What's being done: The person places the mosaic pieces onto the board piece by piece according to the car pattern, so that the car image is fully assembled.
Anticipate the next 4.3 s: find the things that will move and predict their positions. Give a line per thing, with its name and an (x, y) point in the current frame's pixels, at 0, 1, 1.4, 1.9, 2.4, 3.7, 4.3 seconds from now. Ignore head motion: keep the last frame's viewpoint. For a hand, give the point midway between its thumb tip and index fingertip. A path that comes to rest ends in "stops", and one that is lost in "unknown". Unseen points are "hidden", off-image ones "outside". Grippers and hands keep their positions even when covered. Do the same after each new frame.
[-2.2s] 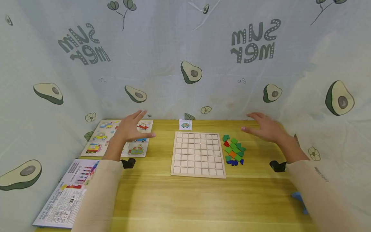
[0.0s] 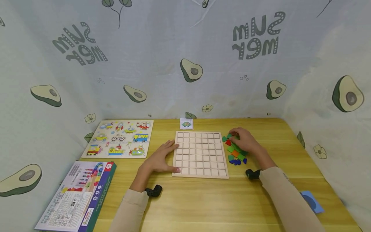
dark green quarter-circle tile: (229, 136) (207, 140) (198, 141) (191, 144) stops
right hand: (236, 137) (215, 141) (206, 142) (199, 145) (199, 146) (235, 139) (245, 139)

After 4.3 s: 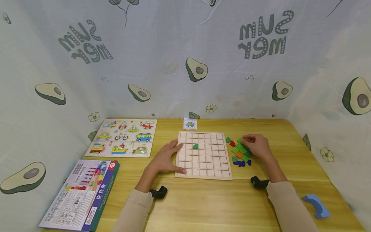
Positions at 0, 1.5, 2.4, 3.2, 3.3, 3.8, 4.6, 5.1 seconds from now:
light green square tile: (240, 140) (236, 137) (213, 142) (201, 145) stops
right hand: (250, 140) (244, 139) (221, 143) (209, 146) (209, 147) (210, 146) (238, 143) (253, 145)

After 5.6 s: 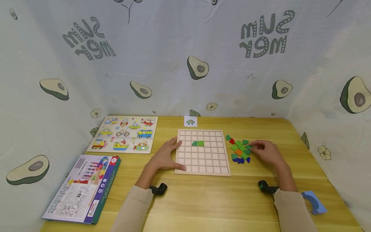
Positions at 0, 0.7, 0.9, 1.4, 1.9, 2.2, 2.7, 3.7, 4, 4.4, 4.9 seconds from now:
dark green quarter-circle tile: (249, 147) (250, 146) (250, 144) (236, 140) (221, 140) (213, 141) (207, 143) stops
right hand: (258, 148) (258, 148) (259, 146) (244, 141) (228, 143) (221, 144) (216, 145) (217, 144) (224, 144) (234, 144) (245, 143)

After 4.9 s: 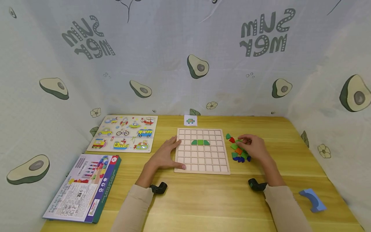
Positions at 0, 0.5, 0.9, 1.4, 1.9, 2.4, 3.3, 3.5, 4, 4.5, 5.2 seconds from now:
dark green quarter-circle tile: (246, 141) (246, 141) (247, 140) (248, 141) (247, 140) (240, 138) (205, 142) (199, 143) (189, 147) stops
right hand: (245, 142) (253, 140) (256, 141) (257, 142) (256, 143) (249, 139) (213, 143) (207, 145) (196, 147) (195, 149) (204, 145)

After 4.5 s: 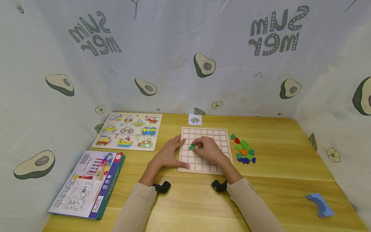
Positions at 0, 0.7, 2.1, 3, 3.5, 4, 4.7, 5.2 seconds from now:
light green square tile: (247, 148) (247, 148) (248, 147) (250, 145) (241, 142) (224, 142) (206, 145) (200, 147)
right hand: (199, 148) (208, 146) (256, 147) (260, 148) (249, 143) (232, 144) (214, 147) (206, 149)

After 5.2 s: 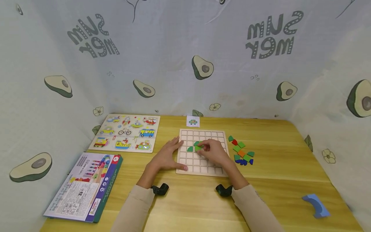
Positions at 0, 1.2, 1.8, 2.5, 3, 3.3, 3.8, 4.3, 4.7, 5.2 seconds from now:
orange square tile: (241, 153) (241, 153) (241, 153) (241, 153) (243, 153) (243, 152) (243, 151) (238, 149) (226, 149) (214, 148)
right hand: (204, 150) (208, 148) (233, 148) (249, 152) (250, 155) (251, 156) (250, 156) (245, 152) (234, 152) (222, 151)

